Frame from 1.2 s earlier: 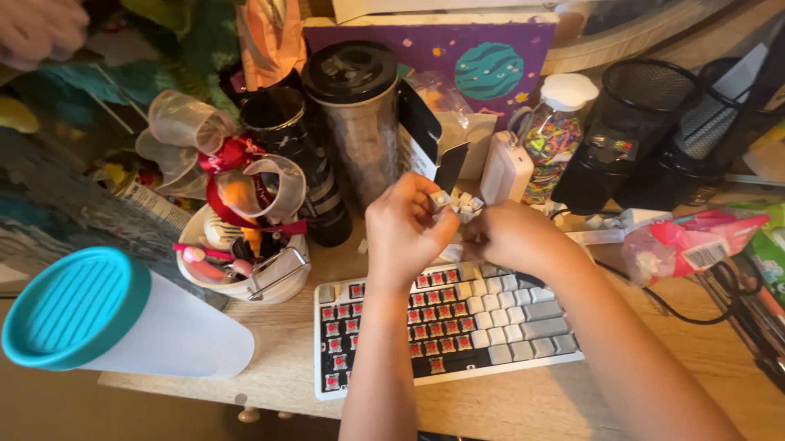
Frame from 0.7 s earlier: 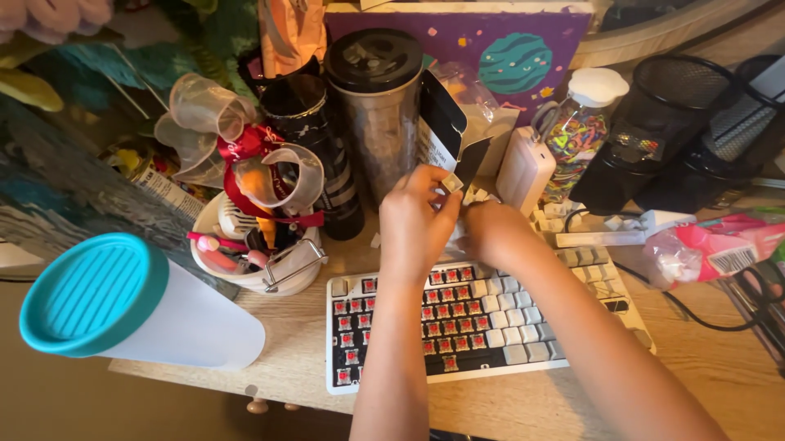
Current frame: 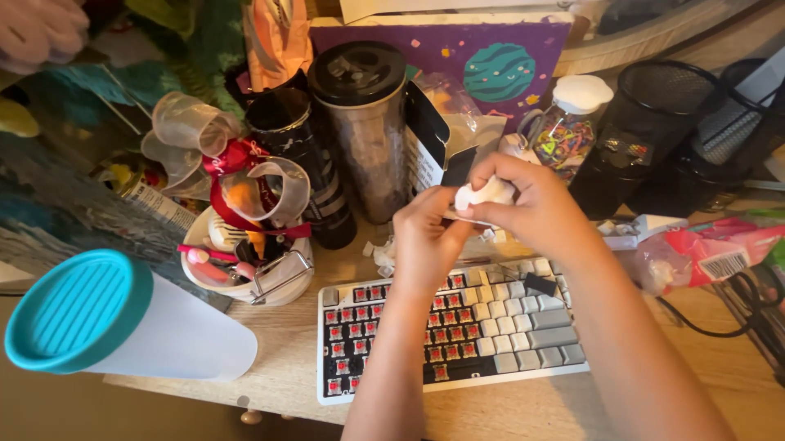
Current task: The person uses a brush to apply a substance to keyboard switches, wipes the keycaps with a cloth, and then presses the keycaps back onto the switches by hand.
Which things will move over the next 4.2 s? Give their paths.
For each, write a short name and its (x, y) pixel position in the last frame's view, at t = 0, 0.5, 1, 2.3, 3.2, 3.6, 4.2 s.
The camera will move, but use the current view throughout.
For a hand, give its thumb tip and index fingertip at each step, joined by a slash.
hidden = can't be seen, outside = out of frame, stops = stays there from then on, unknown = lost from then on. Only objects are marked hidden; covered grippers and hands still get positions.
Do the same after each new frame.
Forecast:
small beige keycap: (451, 214) (462, 211) (473, 208) (474, 195) hidden hidden (478, 198)
crumpled white cloth: (482, 196) (494, 197) (497, 195) (512, 172) (483, 209) (486, 206) (503, 206)
right hand: (466, 213)/(476, 192) (477, 212)/(491, 190) (479, 213)/(489, 192) (504, 181)/(506, 164) (479, 221)/(469, 207) (484, 207)/(485, 195) (501, 191)/(502, 182)

